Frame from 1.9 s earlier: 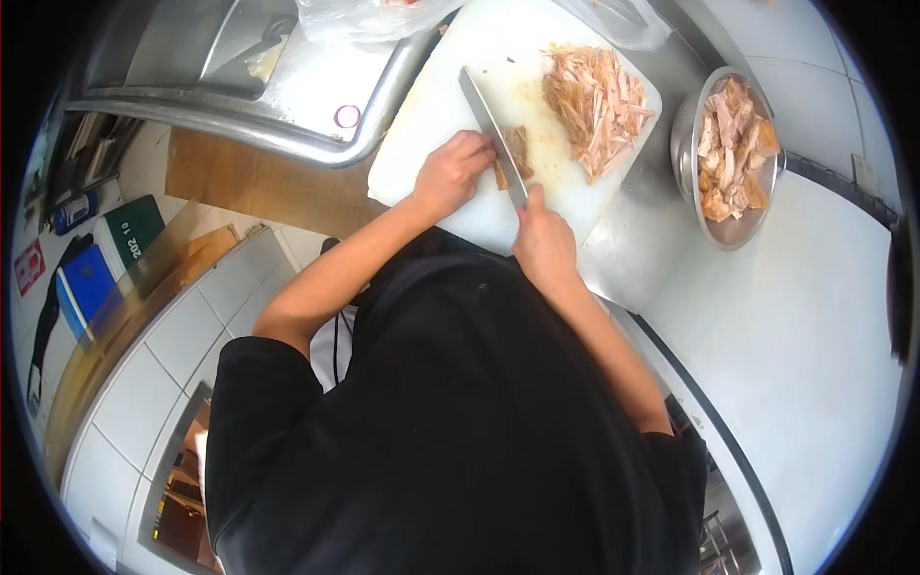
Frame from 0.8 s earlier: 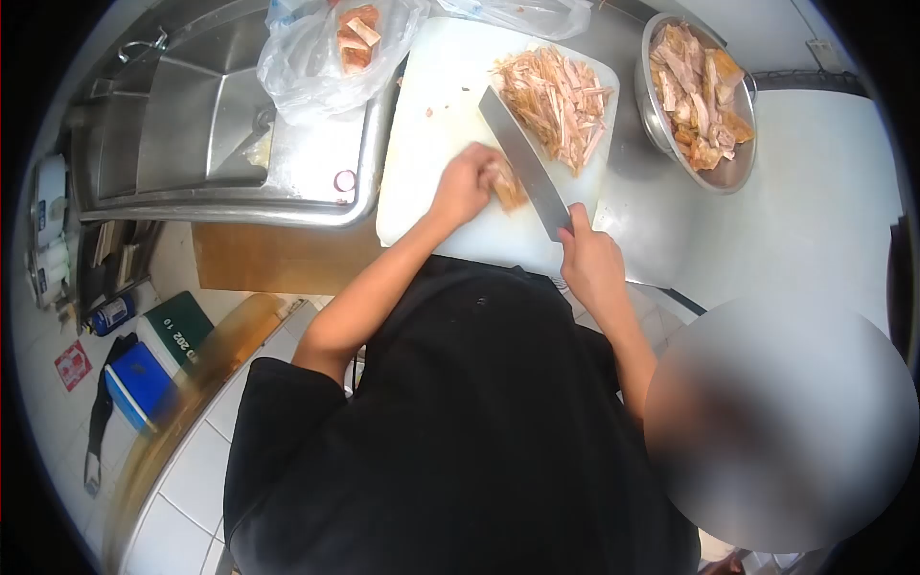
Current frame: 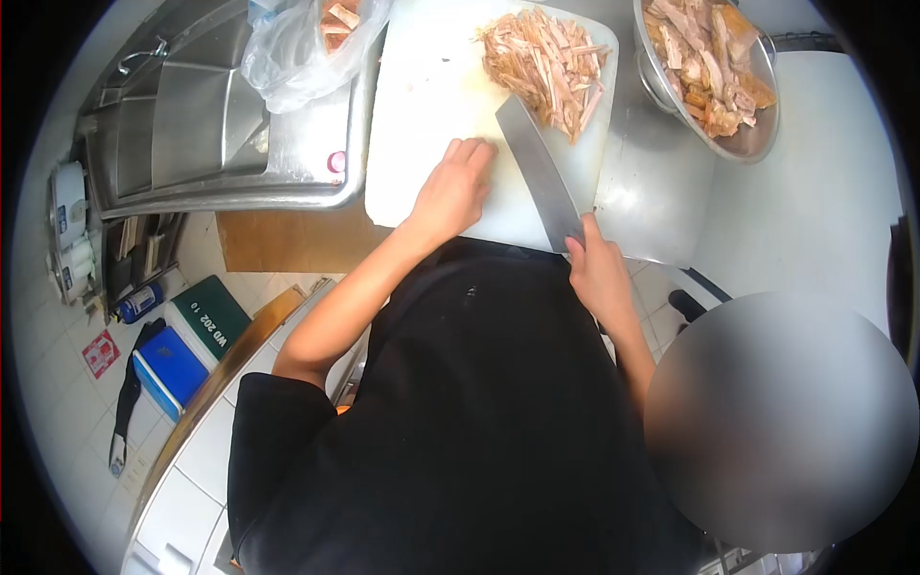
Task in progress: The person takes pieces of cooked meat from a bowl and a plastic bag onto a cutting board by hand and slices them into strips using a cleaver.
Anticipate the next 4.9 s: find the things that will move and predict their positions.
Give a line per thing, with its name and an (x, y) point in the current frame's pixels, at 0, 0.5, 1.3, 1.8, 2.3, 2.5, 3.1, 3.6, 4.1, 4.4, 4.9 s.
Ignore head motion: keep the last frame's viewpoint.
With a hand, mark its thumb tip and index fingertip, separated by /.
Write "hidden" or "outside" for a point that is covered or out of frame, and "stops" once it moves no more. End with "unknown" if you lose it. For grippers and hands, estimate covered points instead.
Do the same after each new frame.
steel cleaver: (540, 172) (511, 170) (509, 192) (508, 194) (532, 179) (548, 175) (538, 141) (556, 164) (551, 187) (538, 183) (528, 173)
browned piece of cooked meat: (492, 185) (482, 189) (500, 214) (512, 211) (528, 199) (539, 192) (559, 174) stops
left hand: (483, 193)/(493, 154) (476, 170)/(478, 161) (490, 198)/(497, 182) (500, 199)/(505, 187) (518, 190)/(525, 170) (531, 180)/(536, 160) (534, 182)/(539, 167) (432, 183)/(441, 169) (425, 202)/(430, 186) (470, 184)/(484, 162) (435, 170)/(450, 145)
right hand: (572, 241)/(583, 228) (543, 253)/(551, 235) (522, 300)/(530, 276) (513, 306)/(519, 291) (549, 282)/(556, 256) (565, 277)/(575, 243) (568, 239)/(574, 208) (594, 268)/(601, 253) (594, 268)/(601, 258) (581, 257)/(585, 239) (576, 240)/(580, 230)

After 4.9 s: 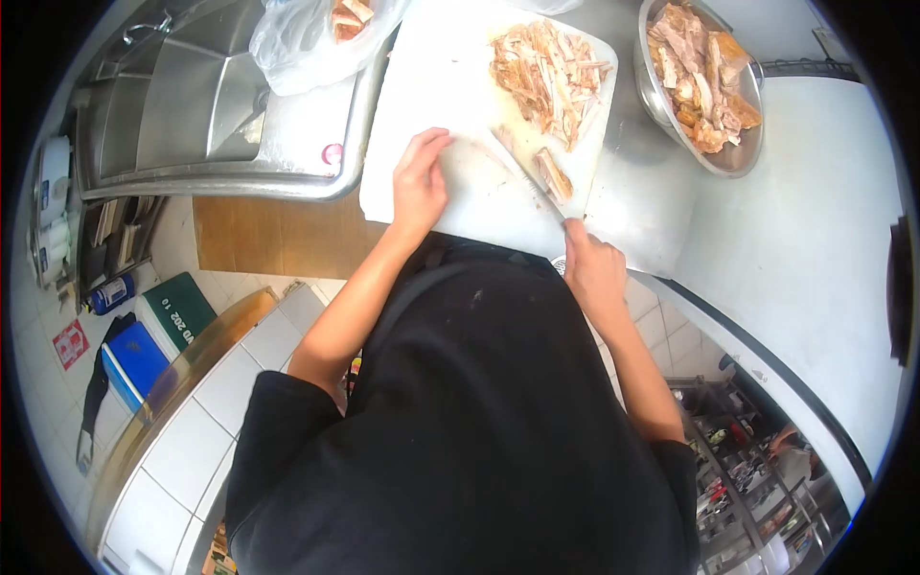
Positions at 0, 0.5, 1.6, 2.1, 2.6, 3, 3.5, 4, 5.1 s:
steel cleaver: (529, 175) (555, 155) (524, 171) (498, 221) (634, 125) (581, 165) (461, 148) (495, 117) (499, 133)
browned piece of cooked meat: (553, 174) (553, 174) (553, 174) (553, 174) (564, 177) (474, 172) (455, 173) stops
left hand: (438, 165)/(457, 141) (417, 138)/(426, 120) (405, 175)/(410, 152) (387, 164)/(391, 140) (528, 174)/(556, 164) (434, 183)/(457, 170) (408, 192)/(414, 179) (390, 189)/(395, 171) (429, 192)/(445, 178)
right hand: (572, 243)/(577, 233) (577, 249)/(585, 242) (555, 254)/(564, 240) (565, 264)/(569, 253) (653, 216)/(666, 206) (605, 249)/(616, 237) (514, 222)/(516, 203) (530, 225)/(542, 211) (537, 232)/(548, 209)

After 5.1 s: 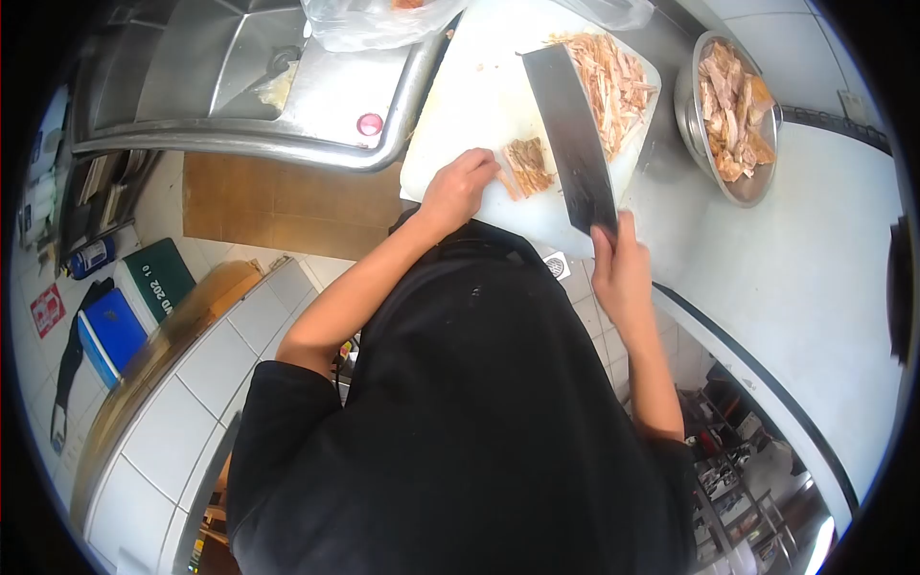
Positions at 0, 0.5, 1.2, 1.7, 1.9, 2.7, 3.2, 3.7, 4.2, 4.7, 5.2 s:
steel cleaver: (571, 137) (550, 183) (561, 186) (557, 186) (592, 169) (553, 195) (554, 193) (629, 177) (542, 216) (548, 157) (659, 150)
browned piece of cooked meat: (526, 167) (526, 167) (531, 167) (528, 169) (528, 169) (528, 169) (528, 169) (528, 169) (539, 163) (559, 160) (555, 156)
small pale bone piece: hidden hidden hidden hidden hidden hidden (543, 136) (541, 134) (499, 100) hidden hidden
left hand: (478, 179)/(499, 168) (466, 193)/(484, 177) (498, 185)/(518, 175) (477, 184)/(492, 170) (464, 179)/(477, 165) (443, 151)/(459, 137) (438, 142)/(454, 128) (513, 121)/(541, 118) (477, 99)/(494, 96) (394, 145)/(410, 118) (525, 180)/(568, 163)
right hand: (594, 235)/(606, 215) (578, 268)/(588, 260) (585, 263)/(593, 255) (582, 256)/(592, 247) (600, 262)/(612, 252) (584, 252)/(595, 244) (590, 261)/(601, 248) (639, 258)/(651, 250) (589, 273)/(595, 258) (574, 244)/(585, 228) (658, 246)/(670, 234)

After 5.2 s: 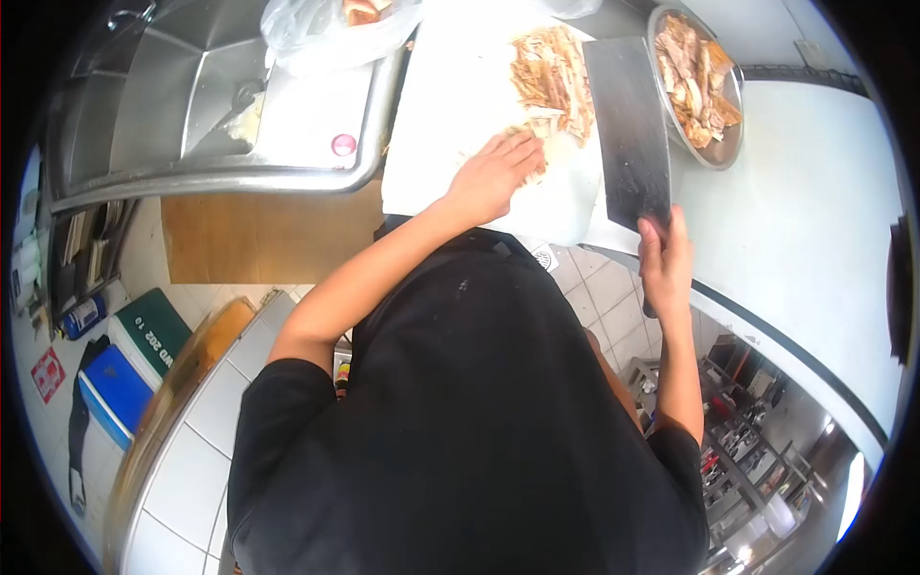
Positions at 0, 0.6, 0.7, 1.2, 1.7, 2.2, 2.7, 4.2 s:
steel cleaver: (630, 129) (597, 143) (562, 166) (559, 163) (571, 167) (594, 158) (610, 152) (575, 180)
browned piece of cooked meat: (529, 151) (520, 156) (513, 160) (513, 160) (513, 160) (513, 160) (513, 160) hidden
left hand: (504, 178)/(543, 155) (465, 185)/(506, 155) (466, 175)/(499, 147) (449, 149)/(470, 114) (419, 187)/(438, 146) (430, 191)/(446, 153) (384, 177)/(400, 142) (726, 100)/(739, 97)
right hand: (643, 221)/(652, 208) (616, 223)/(626, 211) (596, 219)/(603, 211) (599, 212)/(605, 198) (615, 226)/(621, 214) (617, 238)/(625, 227) (620, 240)/(630, 234) (593, 240)/(594, 209)

